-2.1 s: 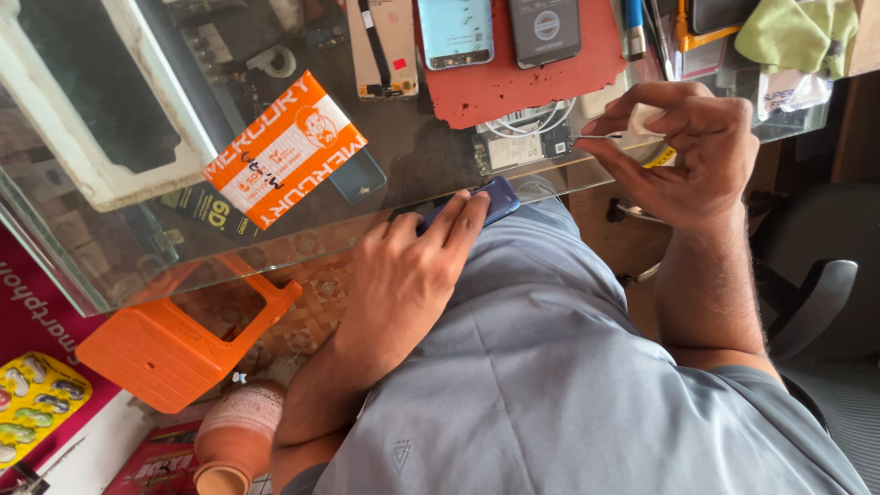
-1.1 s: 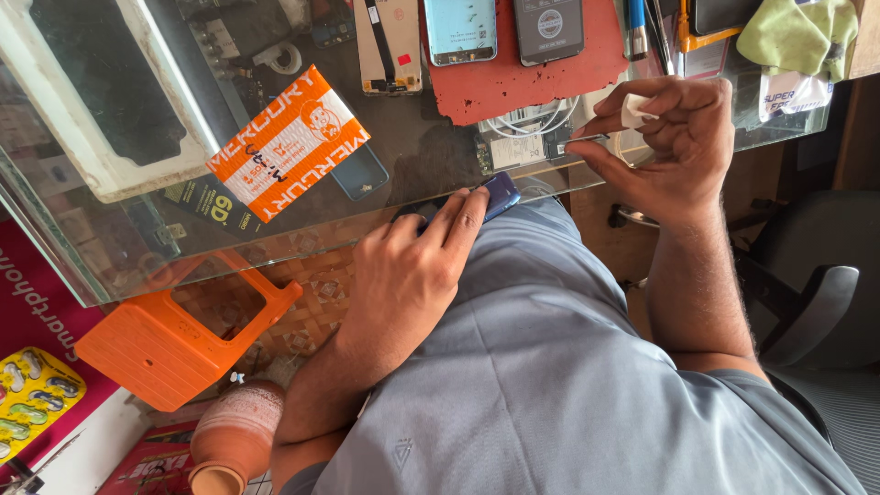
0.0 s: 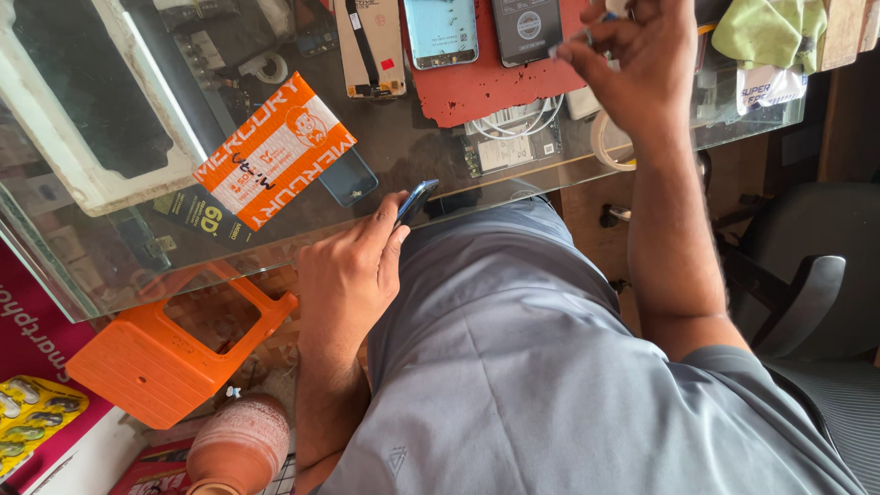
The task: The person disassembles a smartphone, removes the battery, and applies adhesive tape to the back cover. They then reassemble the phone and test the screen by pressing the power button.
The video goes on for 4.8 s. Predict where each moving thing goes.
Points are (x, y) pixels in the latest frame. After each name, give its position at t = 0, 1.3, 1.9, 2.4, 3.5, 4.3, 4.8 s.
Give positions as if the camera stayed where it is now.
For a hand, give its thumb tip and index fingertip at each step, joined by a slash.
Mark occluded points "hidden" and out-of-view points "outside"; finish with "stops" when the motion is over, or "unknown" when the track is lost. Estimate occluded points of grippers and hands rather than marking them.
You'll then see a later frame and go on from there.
blue smartphone: (411, 208) (411, 229) (409, 229) (417, 233) (420, 230) (399, 238) (351, 235)
crumpled piece of masking tape: (617, 7) hidden outside hidden (457, 26) outside outside
small SIM tray: (567, 47) outside outside outside (465, 51) (461, 38) (461, 38)
left hand: (405, 225)/(402, 196) (407, 247)/(403, 217) (406, 245)/(403, 218) (410, 249)/(406, 217) (411, 247)/(410, 215) (400, 232)/(387, 208) (324, 215)/(334, 196)
right hand: (568, 55)/(617, 1) outside outside outside (459, 67)/(456, 19) (728, 7)/outside (734, 34)/(752, 1)

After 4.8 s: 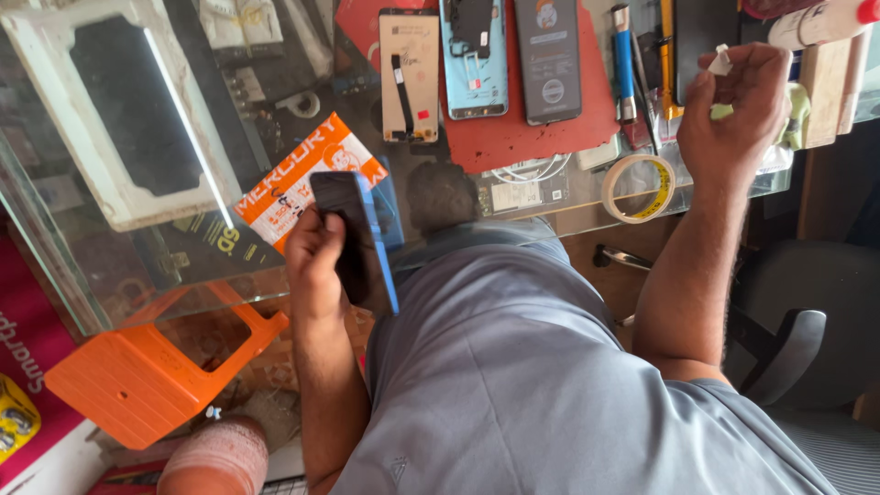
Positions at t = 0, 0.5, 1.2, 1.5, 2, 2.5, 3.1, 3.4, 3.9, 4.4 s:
blue smartphone: (357, 241) (222, 275) (190, 285) (182, 281) (181, 283) (172, 295) (183, 302) (192, 311) (259, 335) (264, 317)
teal phone case: (386, 213) (386, 213) (386, 213) (304, 228) (214, 243) (212, 262) (355, 285) (485, 339) (226, 365) (128, 382)
crumpled piece of masking tape: (719, 60) hidden hidden hidden hidden hidden (457, 234) (546, 276) (328, 250) (281, 250)
orange Mercury packet: (305, 179) (305, 179) (252, 196) (239, 199) (211, 192) (184, 211) (191, 216) (169, 223) stops
left hand: (335, 219)/(345, 203) (176, 273)/(232, 217) (152, 283)/(225, 228) (147, 275)/(217, 224) (149, 281)/(205, 220) (132, 295)/(190, 227) (144, 303)/(204, 240) (164, 319)/(221, 253) (267, 348)/(283, 281) (296, 341)/(213, 274)
right hand: (712, 89)/(727, 63) (484, 274)/(468, 263) (339, 232)/(340, 216) (354, 237)/(347, 215) (339, 229)/(357, 201) (334, 202)/(355, 169) (433, 249)/(449, 231) (530, 318)/(544, 266) (325, 285)/(325, 234) (267, 284)/(285, 242)

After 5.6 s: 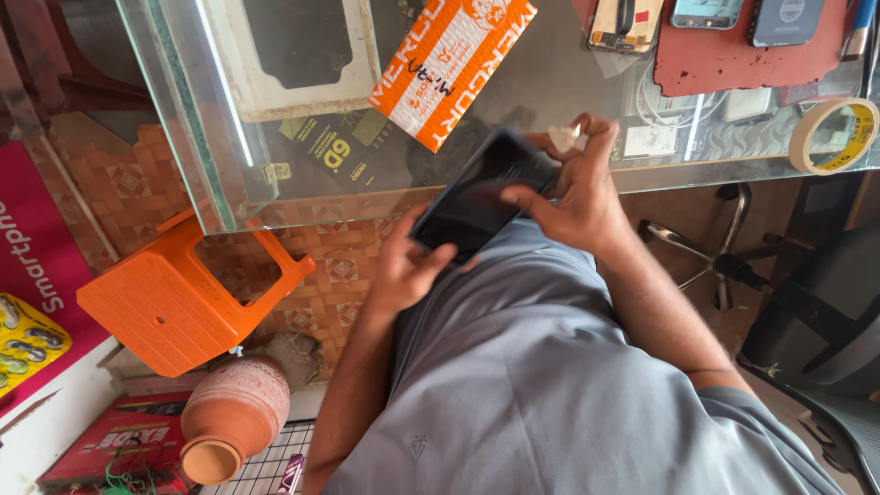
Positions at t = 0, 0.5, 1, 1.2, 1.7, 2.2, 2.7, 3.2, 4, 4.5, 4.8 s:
blue smartphone: (481, 197) (443, 254) hidden hidden hidden hidden hidden hidden hidden outside outside
teal phone case: (484, 197) (446, 254) hidden hidden hidden hidden hidden hidden hidden hidden hidden
crumpled piece of masking tape: (564, 138) (705, 171) (698, 194) (708, 198) (626, 174) (518, 197) (523, 184) (529, 189) (587, 178) hidden hidden
orange Mercury packet: (452, 62) (452, 62) (452, 62) (452, 62) (452, 62) (452, 62) (452, 62) (452, 62) (452, 62) (528, 40) (443, 45)
left hand: (453, 249)/(443, 206) (409, 269)/(424, 249) (461, 144)/(456, 122) (468, 53)/(462, 40) (458, 126)/(459, 117) (476, 220)/(492, 207) (512, 226)/(529, 195) (526, 202)/(534, 211) (572, 177)/(579, 192) (578, 70)/(546, 61) (440, 62)/(418, 31)
right hand: (513, 194)/(572, 135) (672, 184)/(703, 172) (680, 204)/(700, 196) (694, 207)/(709, 199) (632, 194)/(632, 173) (530, 211)/(532, 187) (540, 188)/(542, 187) (542, 206)/(553, 198) (595, 200)/(599, 176) (867, 51)/outside (747, 86)/outside

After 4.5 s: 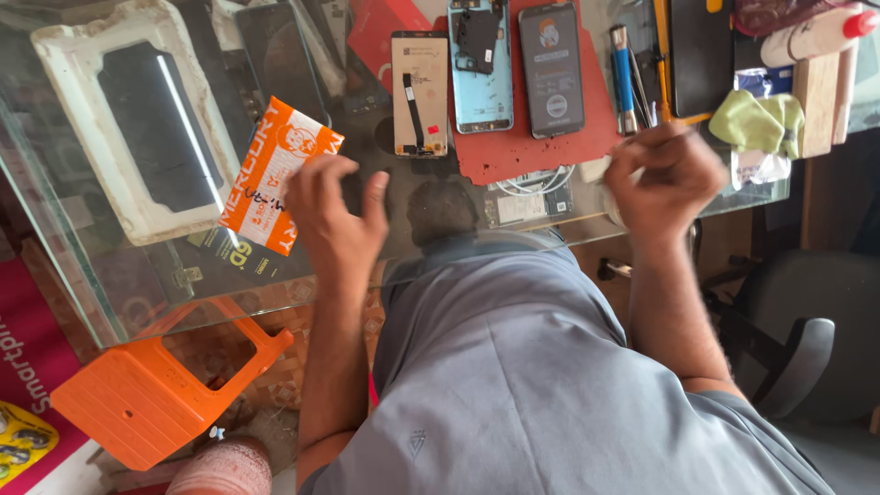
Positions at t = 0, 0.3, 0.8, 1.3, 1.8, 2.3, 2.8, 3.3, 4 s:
orange Mercury packet: (279, 175) (250, 165) (294, 159) stops
beige-backed display panel with flex cable: (419, 94) (419, 94) (445, 80) (384, 75) (365, 112) stops
red work mat: (527, 135) (527, 135) (543, 114) (543, 113) (542, 121) (521, 167) (515, 176) (506, 149) (506, 149)
light blue opened phone frame: (481, 66) (481, 66) (481, 66) (523, 56) (517, 75) (494, 126) (481, 153) (472, 161) (472, 161)
black replacement screen with printed film: (551, 70) (551, 70) (551, 70) (589, 58) (579, 75) (554, 131) (551, 139) (549, 152) (547, 179)
left hand: (382, 173)/(354, 167) (280, 166)/(250, 145) (477, 126)/(443, 85) (394, 120)/(365, 120) (413, 140)/(381, 132) (470, 145)/(454, 103) (466, 182)/(474, 151) (508, 199)/(527, 161) (500, 208)/(512, 124)
right hand: (624, 142)/(647, 162) (529, 177)/(526, 81) (561, 112)/(628, 56) (537, 124)/(625, 47) (540, 147)/(609, 47) (527, 200)/(578, 105) (527, 183)/(573, 128) (544, 166)/(558, 143) (542, 227)/(543, 189)

